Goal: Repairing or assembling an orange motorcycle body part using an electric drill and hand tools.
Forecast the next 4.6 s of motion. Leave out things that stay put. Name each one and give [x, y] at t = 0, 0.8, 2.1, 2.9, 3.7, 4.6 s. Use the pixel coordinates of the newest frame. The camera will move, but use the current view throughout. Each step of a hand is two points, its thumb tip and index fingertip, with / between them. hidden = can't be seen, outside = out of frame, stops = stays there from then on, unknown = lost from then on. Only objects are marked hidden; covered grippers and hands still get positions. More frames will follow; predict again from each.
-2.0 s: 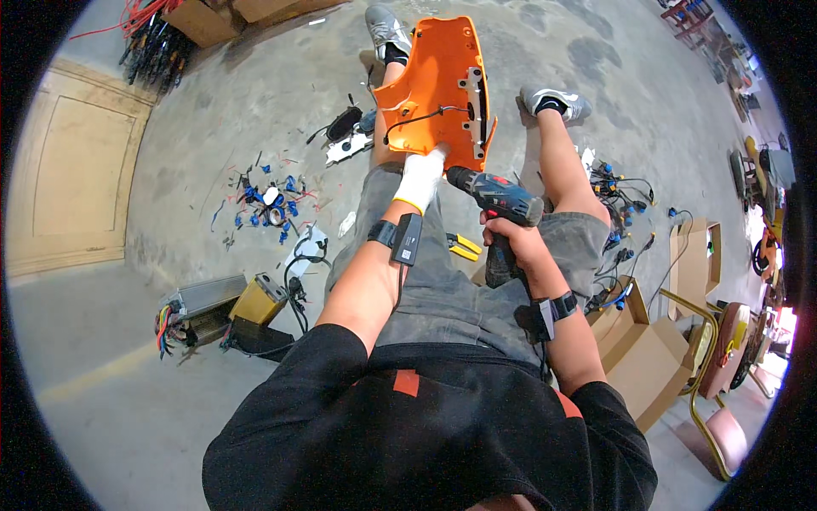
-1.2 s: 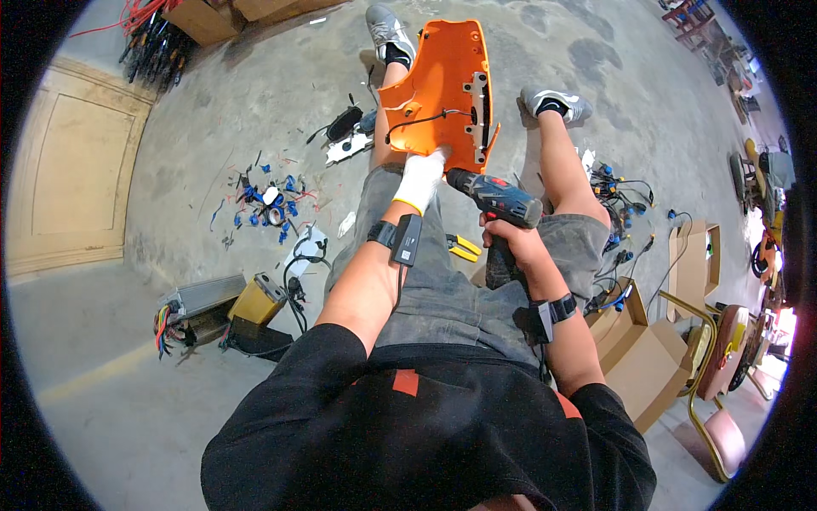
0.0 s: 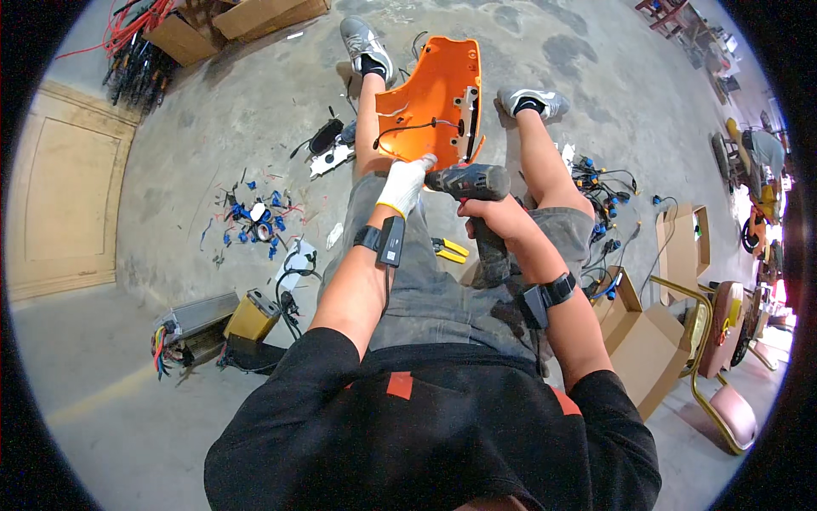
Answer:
orange motorcycle body panel: [435, 109] [436, 109] [388, 121] stops
blue cordless drill: [479, 199] [475, 205] [522, 195] [502, 199] [497, 200] [495, 195]
left hand: [432, 154]/[431, 154] [428, 155]/[425, 150] [412, 145]/[406, 138] [409, 143]/[404, 132] [410, 141]/[410, 132] [414, 144]/[410, 135]
right hand: [461, 210]/[463, 202] [456, 215]/[455, 204] [522, 195]/[507, 182] [491, 197]/[485, 195] [486, 200]/[489, 181] [476, 198]/[478, 193]

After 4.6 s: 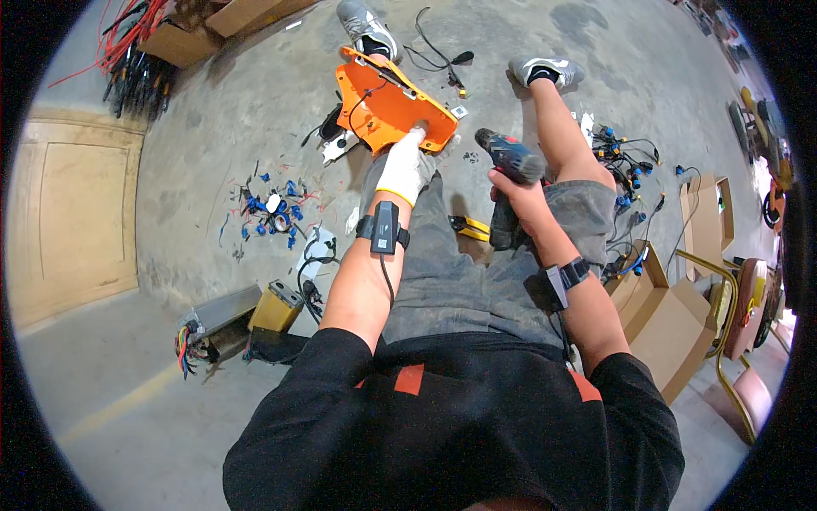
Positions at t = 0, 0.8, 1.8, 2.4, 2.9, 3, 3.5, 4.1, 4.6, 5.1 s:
orange motorcycle body panel: [391, 106] [390, 110] [402, 104] [404, 105] [412, 109] [411, 108] [412, 108] [413, 108] [414, 107] [429, 108]
blue cordless drill: [512, 170] [486, 203] [469, 218] stops
left hand: [423, 122]/[419, 113] [419, 127]/[416, 120] [429, 123]/[426, 117] [433, 126]/[434, 118] [437, 127]/[437, 122] [439, 125]/[439, 120] [441, 125]/[441, 120] [445, 129]/[448, 126] [440, 127]/[441, 123] [446, 131]/[449, 124]
right hand: [493, 174]/[495, 168] [469, 202]/[500, 196] [440, 159]/[439, 155] [452, 158]/[450, 163] [448, 155]/[446, 157] [449, 154]/[446, 156] [453, 152]/[449, 156] [455, 151]/[450, 154] [458, 143]/[448, 150] [465, 152]/[454, 157]

